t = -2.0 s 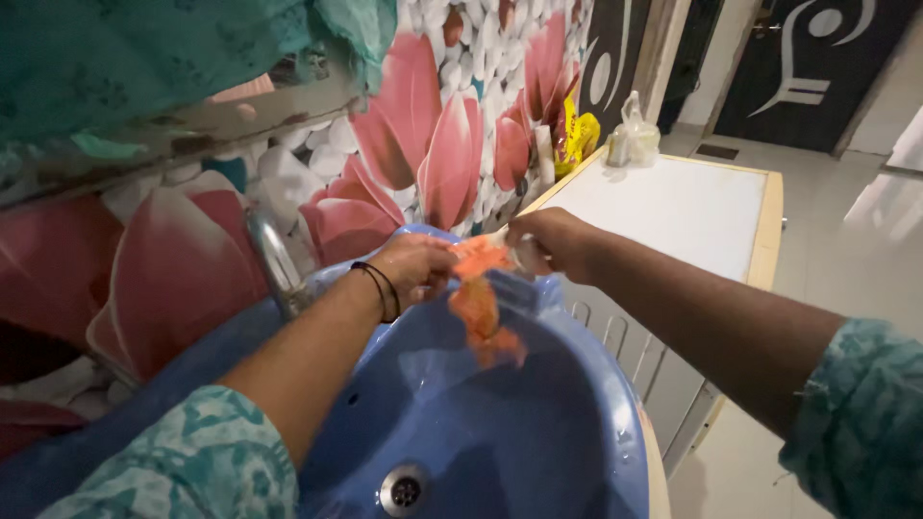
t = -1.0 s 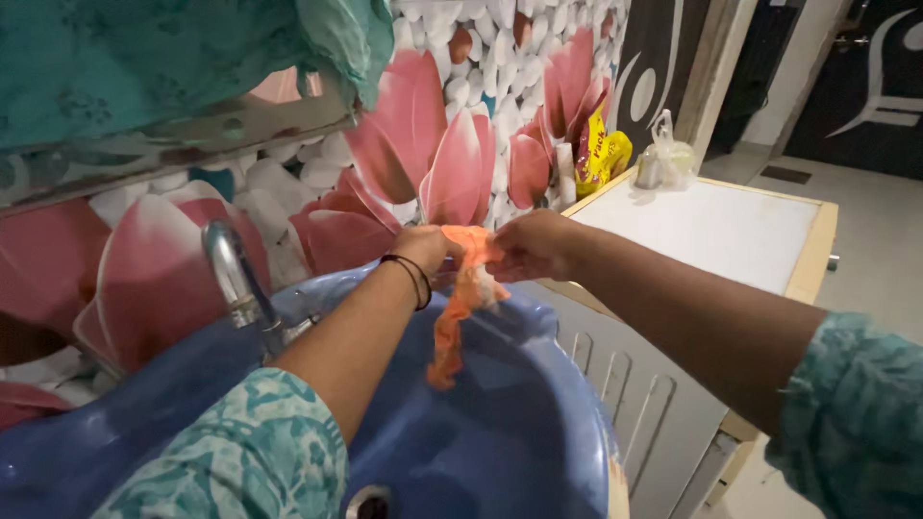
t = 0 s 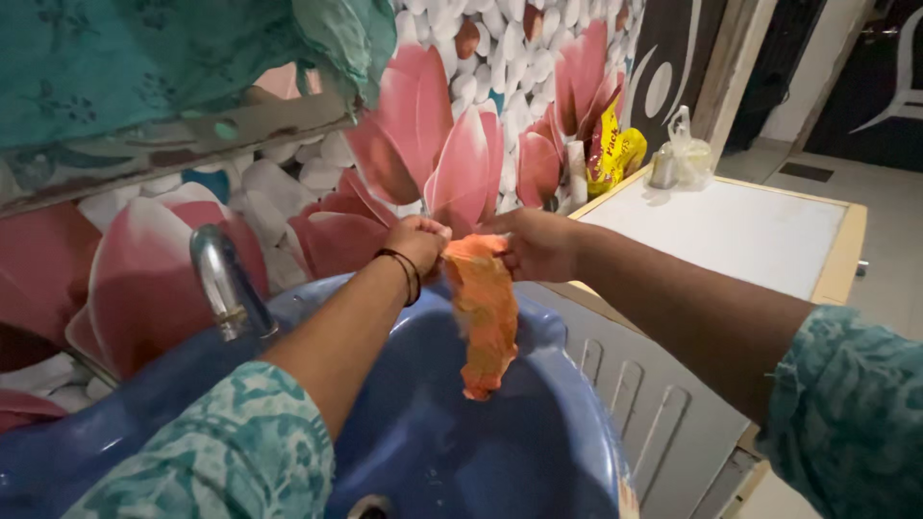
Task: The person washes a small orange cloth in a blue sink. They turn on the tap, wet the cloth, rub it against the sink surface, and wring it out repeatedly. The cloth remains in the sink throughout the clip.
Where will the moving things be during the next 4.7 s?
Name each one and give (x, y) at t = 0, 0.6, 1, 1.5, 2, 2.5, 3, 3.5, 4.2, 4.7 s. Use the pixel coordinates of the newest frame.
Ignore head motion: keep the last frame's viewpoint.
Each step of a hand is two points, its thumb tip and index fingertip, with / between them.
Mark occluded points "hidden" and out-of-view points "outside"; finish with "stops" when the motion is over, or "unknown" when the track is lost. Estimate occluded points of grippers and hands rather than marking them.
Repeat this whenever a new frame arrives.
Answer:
small orange cloth: (486, 308) (492, 295) (491, 314) (482, 329) (474, 325) (462, 323) (487, 330) (466, 319) (442, 309) (444, 313)
left hand: (453, 227)/(447, 229) (487, 241)/(484, 249) (468, 255)/(467, 251) (441, 300)/(449, 267) (443, 305)/(453, 269) (443, 302)/(452, 268) (440, 302)/(448, 266) (436, 305)/(445, 266) (403, 284)/(420, 246) (408, 289)/(418, 248)
right hand: (482, 234)/(472, 244) (504, 239)/(507, 228) (503, 255)/(515, 226) (493, 300)/(499, 298) (478, 291)/(497, 288) (473, 290)/(479, 284) (483, 297)/(510, 287) (466, 282)/(491, 278) (442, 277)/(440, 266) (437, 272)/(443, 265)

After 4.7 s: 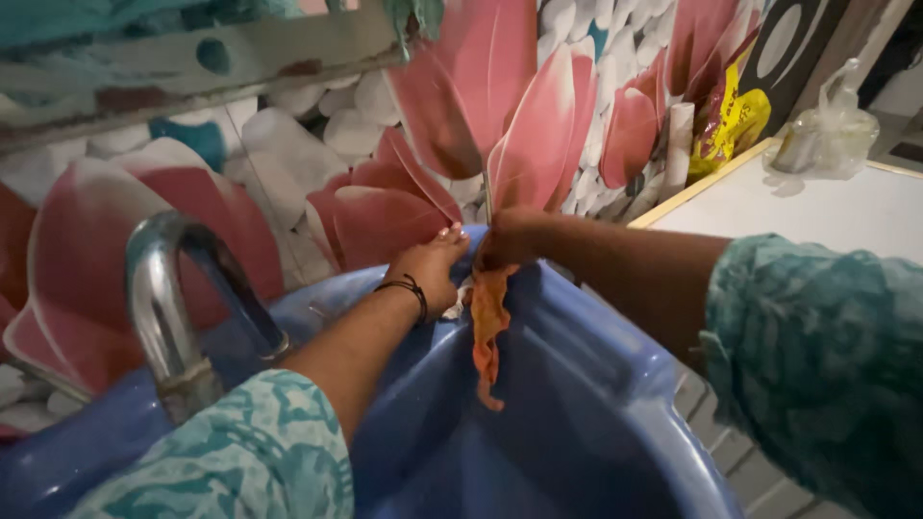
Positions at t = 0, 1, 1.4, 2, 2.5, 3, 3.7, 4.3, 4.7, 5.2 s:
small orange cloth: (487, 317) (485, 324) (483, 332) (528, 340) (502, 312) (526, 324) (541, 338) (500, 315) (543, 325) (509, 314)
left hand: (447, 289)/(463, 236) (436, 277)/(450, 235) (432, 282)/(450, 236) (492, 285)/(497, 255) (491, 275)/(502, 251) (520, 286)/(498, 255) (500, 287)/(502, 255) (500, 268)/(507, 250) (515, 301)/(514, 244) (509, 288)/(513, 247)
right hand: (483, 266)/(491, 257) (481, 268)/(462, 238) (471, 271)/(459, 215) (534, 308)/(564, 297) (514, 261)/(523, 275) (544, 281)/(563, 295) (563, 292)/(595, 312) (516, 267)/(541, 288) (548, 281)/(577, 299) (512, 261)/(536, 282)

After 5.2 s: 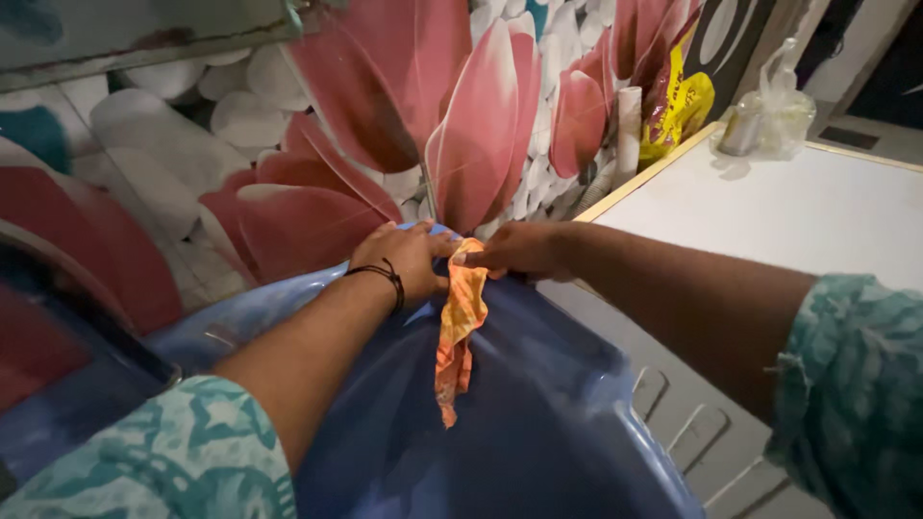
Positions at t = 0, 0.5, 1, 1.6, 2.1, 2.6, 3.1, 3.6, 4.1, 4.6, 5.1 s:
small orange cloth: (460, 317) (483, 319) (481, 319) (573, 381) (568, 382) (549, 370) (546, 371) (515, 339) (475, 369) (513, 410) (526, 409)
left hand: (457, 290)/(460, 244) (473, 299)/(449, 239) (467, 296)/(465, 235) (540, 375)/(539, 276) (547, 369)/(541, 273) (533, 357)/(542, 276) (525, 353)/(534, 279) (518, 333)/(536, 252) (499, 311)/(465, 282) (519, 328)/(527, 328) (543, 331)/(539, 325)
right hand: (459, 260)/(487, 281) (487, 271)/(524, 286) (472, 262)/(492, 288) (581, 334)/(574, 343) (571, 330)/(561, 333) (550, 314)/(568, 318) (546, 312)/(577, 320) (538, 274)/(521, 281) (552, 342)/(545, 316) (531, 284)/(548, 298) (516, 283)/(532, 315)

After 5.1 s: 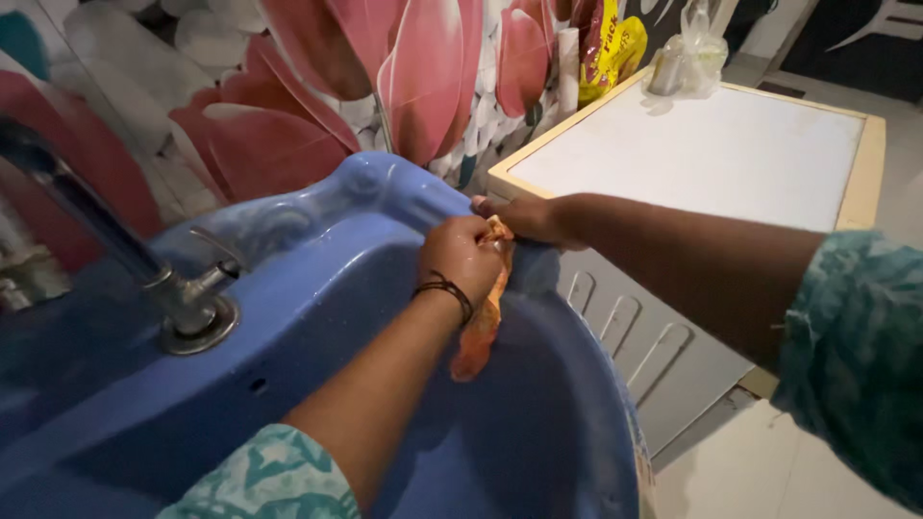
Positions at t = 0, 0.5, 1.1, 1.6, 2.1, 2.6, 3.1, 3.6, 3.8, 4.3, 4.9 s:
small orange cloth: (483, 310) (462, 287) (438, 264) (467, 276) (429, 268) (429, 302) (423, 292) (417, 292) (411, 283) (406, 294) (391, 325)
left hand: (495, 243)/(492, 239) (471, 217)/(467, 212) (434, 204)/(421, 206) (467, 217)/(460, 213) (420, 215)/(402, 234) (337, 262)/(336, 243) (354, 259)/(337, 238) (355, 240)/(328, 216) (332, 252)/(327, 220) (258, 217)/(262, 216) (263, 212)/(261, 208)
right hand: (471, 202)/(488, 237) (471, 194)/(486, 231) (469, 198)/(489, 235) (473, 202)/(491, 221) (454, 202)/(443, 183) (392, 247)/(390, 238) (390, 254)/(365, 244) (367, 256)/(349, 254) (377, 240)/(372, 237) (341, 247)/(338, 246) (302, 262)/(306, 253)

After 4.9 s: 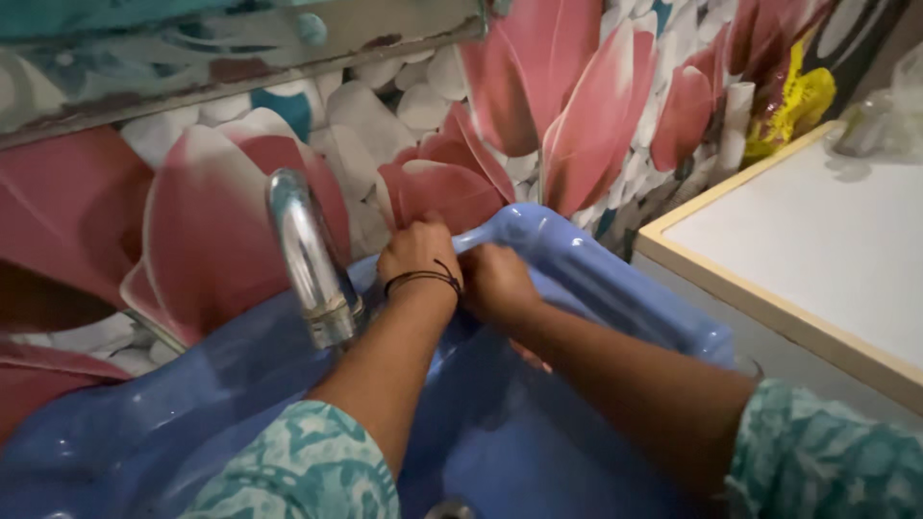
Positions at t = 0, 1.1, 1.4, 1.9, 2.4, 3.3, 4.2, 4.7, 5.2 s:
small orange cloth: (528, 355) (522, 341) (512, 340) (531, 327) (513, 307) (541, 294) (549, 301) (558, 304) (562, 308)
left hand: (432, 235)/(428, 231) (440, 236)/(436, 232) (447, 259)/(440, 235) (471, 273)/(479, 258) (492, 259)/(486, 260) (537, 250)/(532, 251) (546, 253)/(532, 257) (558, 262)/(544, 260) (563, 260)/(548, 264)
right hand: (455, 282)/(458, 275) (469, 280)/(471, 277) (472, 271)/(477, 267) (513, 275)/(510, 276) (569, 242)/(567, 211) (553, 244)/(573, 216) (547, 225)/(570, 211) stops

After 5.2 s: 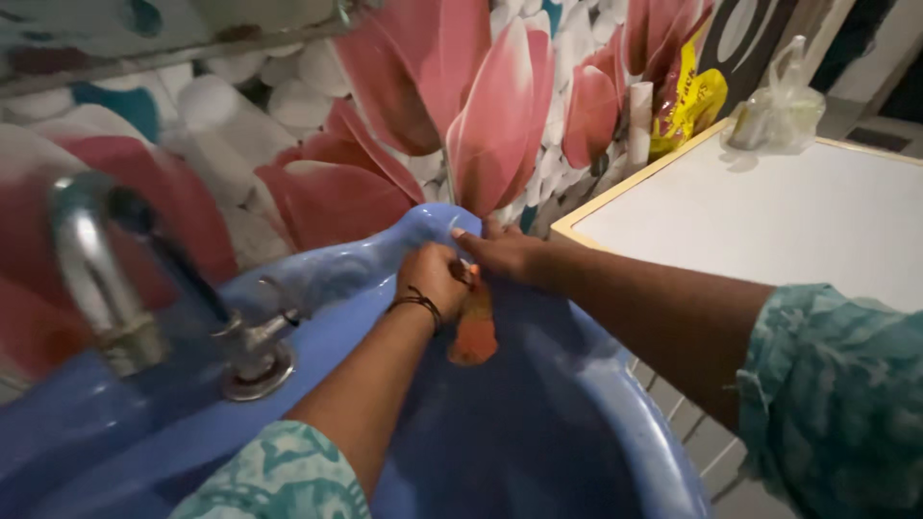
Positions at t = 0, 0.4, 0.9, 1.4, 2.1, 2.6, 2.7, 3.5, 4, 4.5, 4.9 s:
small orange cloth: (475, 321) (458, 307) (462, 265) (424, 245) (423, 259) (391, 274) (374, 274) (385, 221) (421, 266) (390, 283) (406, 274)
left hand: (473, 271)/(459, 276) (448, 261)/(440, 261) (437, 235)/(435, 239) (329, 221)/(337, 225) (305, 244)/(314, 239) (313, 237)/(316, 233) (318, 236)/(317, 232) (312, 233)/(319, 230) (314, 237)/(322, 233) (322, 235)/(325, 237) (323, 235)/(328, 235)
right hand: (453, 232)/(486, 217) (453, 232)/(481, 215) (472, 241)/(450, 219) (423, 210)/(420, 204) (419, 239)/(419, 236) (363, 244)/(361, 250) (357, 239)/(339, 231) (389, 263)/(375, 246) (412, 241)/(423, 230) (365, 252)/(366, 236) (384, 232)/(381, 223)

